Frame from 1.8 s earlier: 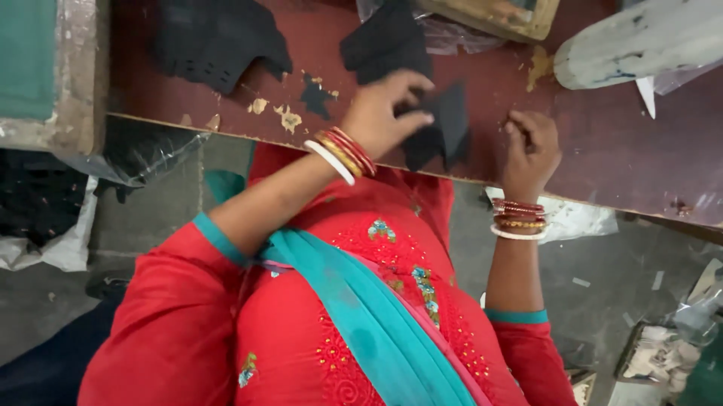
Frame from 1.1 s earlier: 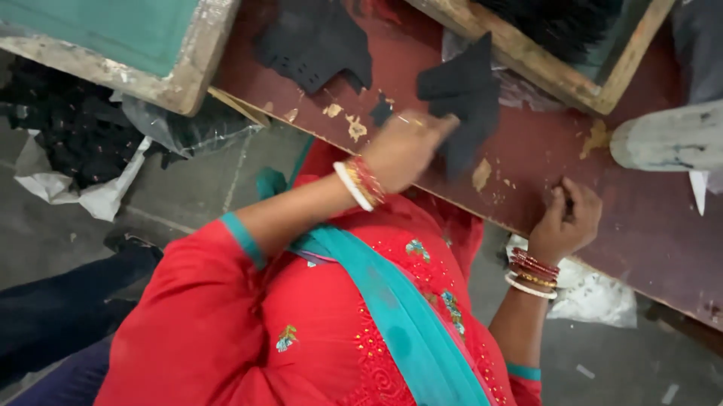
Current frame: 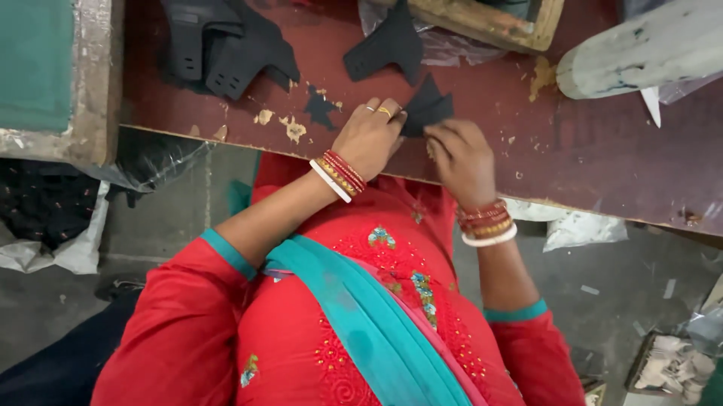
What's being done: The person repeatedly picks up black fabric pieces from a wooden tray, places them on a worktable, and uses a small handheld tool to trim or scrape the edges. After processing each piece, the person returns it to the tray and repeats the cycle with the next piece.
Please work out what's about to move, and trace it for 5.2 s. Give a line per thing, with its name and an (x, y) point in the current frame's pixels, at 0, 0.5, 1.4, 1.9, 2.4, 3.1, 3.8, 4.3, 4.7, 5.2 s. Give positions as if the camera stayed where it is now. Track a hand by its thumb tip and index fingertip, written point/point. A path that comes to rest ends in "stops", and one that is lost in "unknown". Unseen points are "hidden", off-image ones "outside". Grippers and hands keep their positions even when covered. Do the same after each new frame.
small dark hand tool: hidden hidden (523, 135) (527, 150) (524, 154) hidden hidden hidden hidden hidden
black fabric piece: (427, 108) (429, 109) (425, 91) (244, 46) hidden hidden hidden hidden hidden hidden
black fabric piece: hidden hidden (444, 143) (433, 130) (246, 41) (247, 52) stops
black fabric piece: (389, 47) (389, 47) (389, 47) (389, 47) (389, 47) (409, 102) (405, 111) (329, 68) stops
left hand: (400, 139)/(401, 116) (410, 143)/(411, 121) (404, 121)/(397, 98) (406, 148)/(413, 125) (268, 67)/(224, 18) (391, 129)/(391, 109) (384, 128)/(379, 106) (400, 130)/(393, 112) (390, 128)/(384, 109) (399, 126)/(390, 113)
right hand: (439, 138)/(436, 125) (461, 143)/(458, 132) (504, 122)/(508, 112) (517, 136)/(522, 127) (513, 140)/(517, 131) (416, 116)/(413, 105) (443, 138)/(436, 124) (420, 106)/(418, 94) (447, 134)/(443, 122) (413, 96)/(413, 84)

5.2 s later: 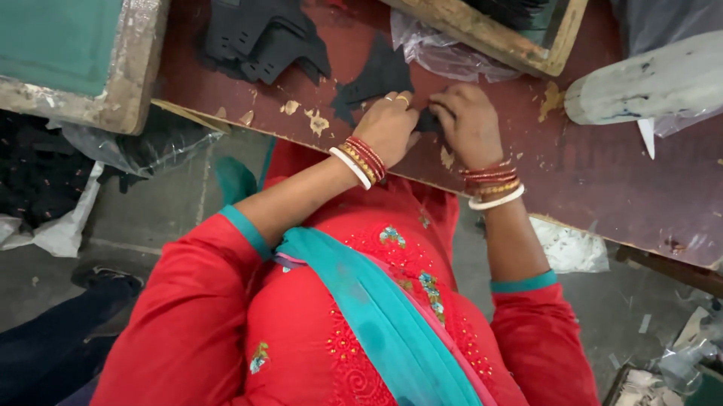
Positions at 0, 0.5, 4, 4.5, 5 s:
black fabric piece: (427, 120) (409, 91) hidden hidden hidden
stack of black fabric pieces: hidden hidden hidden outside (460, 75)
left hand: (418, 136)/(411, 124) (394, 121)/(386, 97) unknown
right hand: (436, 110)/(436, 99) (491, 157)/(496, 146) (501, 166)/(507, 157) stops

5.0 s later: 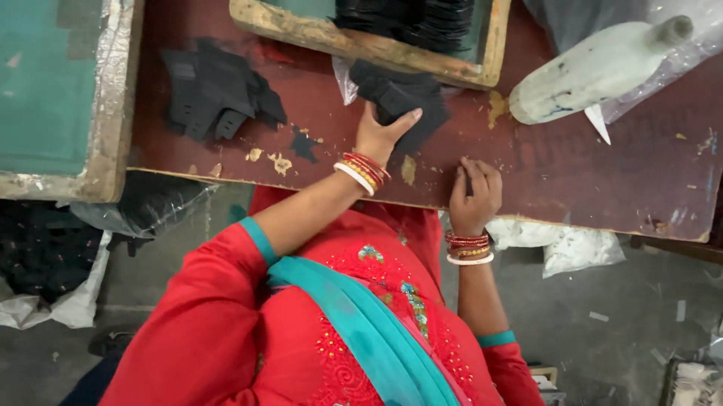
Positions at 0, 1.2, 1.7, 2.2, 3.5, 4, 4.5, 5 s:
small dark hand tool: (468, 183) hidden (430, 159) hidden (466, 180) (475, 181) (483, 183) (450, 168)
stack of black fabric pieces: (401, 99) (376, 104) (374, 109) (367, 116) stops
black fabric piece: hidden hidden hidden (418, 159) (251, 108) (251, 108) hidden hidden
black fabric piece: hidden hidden hidden hidden (412, 146) (416, 154) (358, 134) (262, 115)
left hand: (417, 113)/(401, 90) (383, 132)/(381, 116) (388, 148)/(397, 125) (397, 174)/(399, 159) (395, 167)/(390, 133) (406, 175)/(400, 167) (357, 148)/(346, 124) (399, 166)/(393, 144)
right hand: (462, 170)/(465, 160) (411, 110)/(408, 101) (411, 157)/(409, 147) (430, 167)/(429, 157) (453, 169)/(456, 155) (418, 170)/(417, 157) (470, 175)/(471, 167) (439, 161)/(442, 148)

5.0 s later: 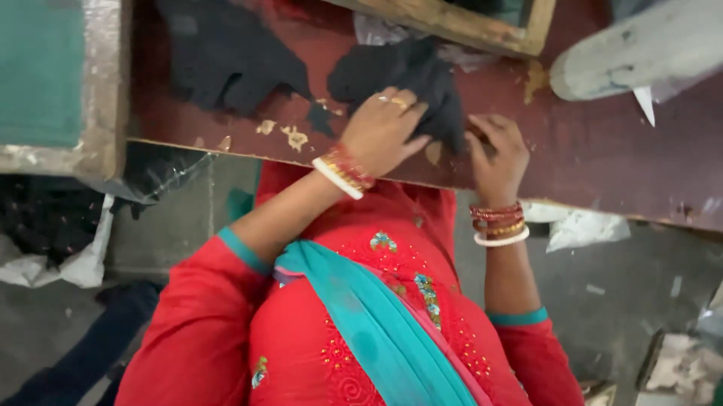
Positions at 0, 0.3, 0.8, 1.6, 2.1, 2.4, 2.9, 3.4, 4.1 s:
small dark hand tool: (483, 141) hidden hidden (517, 145) (524, 155) (525, 156) (500, 159) hidden hidden
black fabric piece: (444, 113) (451, 115) (451, 126) (270, 53) hidden hidden hidden hidden hidden
black fabric piece: hidden hidden hidden (457, 122) (479, 157) (269, 38) (262, 61) stops
left hand: (428, 137)/(423, 110) (436, 150)/(438, 130) (432, 160)/(432, 140) (431, 148)/(432, 131) (439, 144)/(442, 133) (274, 82)/(254, 56) (418, 134)/(414, 127) (428, 153)/(427, 135) (432, 156)/(437, 130)
right hand: (472, 132)/(477, 118) (456, 145)/(455, 131) (470, 148)/(469, 136) (498, 135)/(501, 124) (513, 141)/(518, 133) (515, 148)/(520, 136) (486, 145)/(489, 135) (459, 157)/(452, 146) (490, 138)/(492, 124)

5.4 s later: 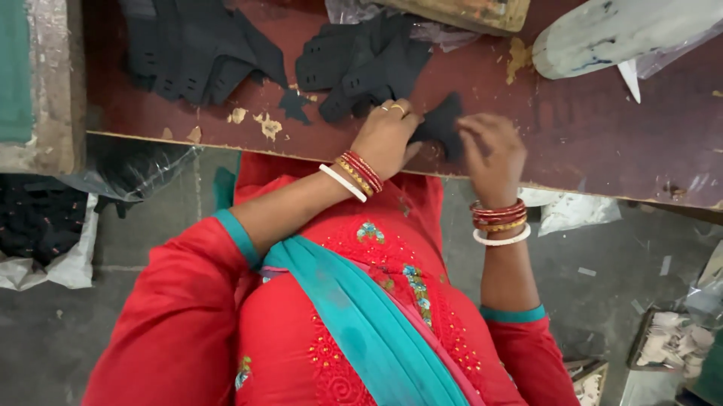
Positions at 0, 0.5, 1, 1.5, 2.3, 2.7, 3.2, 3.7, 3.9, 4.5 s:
small dark hand tool: hidden hidden (521, 143) (520, 149) (515, 153) (501, 152) (483, 151) (464, 151) (449, 143) hidden
black fabric piece: (442, 123) (439, 122) (459, 136) (262, 44) hidden hidden hidden hidden hidden hidden
black fabric piece: hidden hidden hidden (378, 86) (378, 86) (415, 122) (408, 118) (233, 51) (237, 54) hidden
black fabric piece: hidden hidden hidden hidden hidden hidden hidden (384, 131) (393, 124) (407, 121)
left hand: (418, 146)/(418, 121) (416, 148)/(416, 121) (435, 134)/(436, 126) (269, 88)/(248, 59) (267, 59)/(247, 9) (394, 139)/(399, 115) (391, 140)/(398, 101) (274, 89)/(232, 53) (383, 156)/(360, 133) (385, 145)/(381, 127)
right hand: (465, 133)/(464, 122) (454, 157)/(450, 145) (512, 131)/(515, 121) (513, 136)/(515, 124) (508, 139)/(512, 128) (453, 136)/(449, 122) (420, 146)/(411, 136) (452, 139)/(450, 127) (434, 133)/(433, 119) (420, 157)/(412, 144)

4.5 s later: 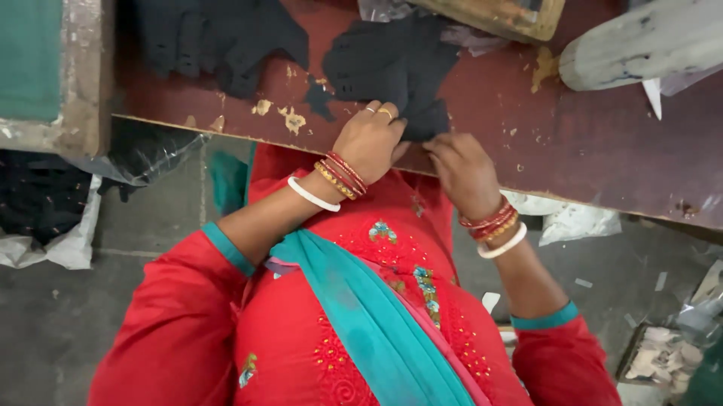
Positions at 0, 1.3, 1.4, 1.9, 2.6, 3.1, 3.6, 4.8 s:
small dark hand tool: hidden hidden hidden hidden (465, 143) (461, 145) (457, 148) (442, 123)
black fabric piece: (425, 122) (263, 47) (263, 47) hidden hidden hidden hidden hidden
black fabric piece: hidden (424, 122) (423, 120) (430, 133) (270, 37) (270, 37) hidden hidden
black fabric piece: hidden hidden hidden hidden (403, 118) (407, 117) (275, 53) hidden
left hand: (402, 145)/(398, 126) (403, 144)/(397, 129) (404, 142)/(398, 129) (401, 141)/(396, 124) (387, 140)/(389, 112) (391, 141)/(394, 116) (342, 113)/(325, 71) (381, 112)/(379, 75)
right hand: (435, 158)/(429, 145) (435, 148)/(429, 135) (433, 151)/(426, 138) (472, 104)/(475, 93) (449, 133)/(450, 117) (413, 149)/(406, 136) (439, 139)/(438, 127) (428, 117)/(427, 104)

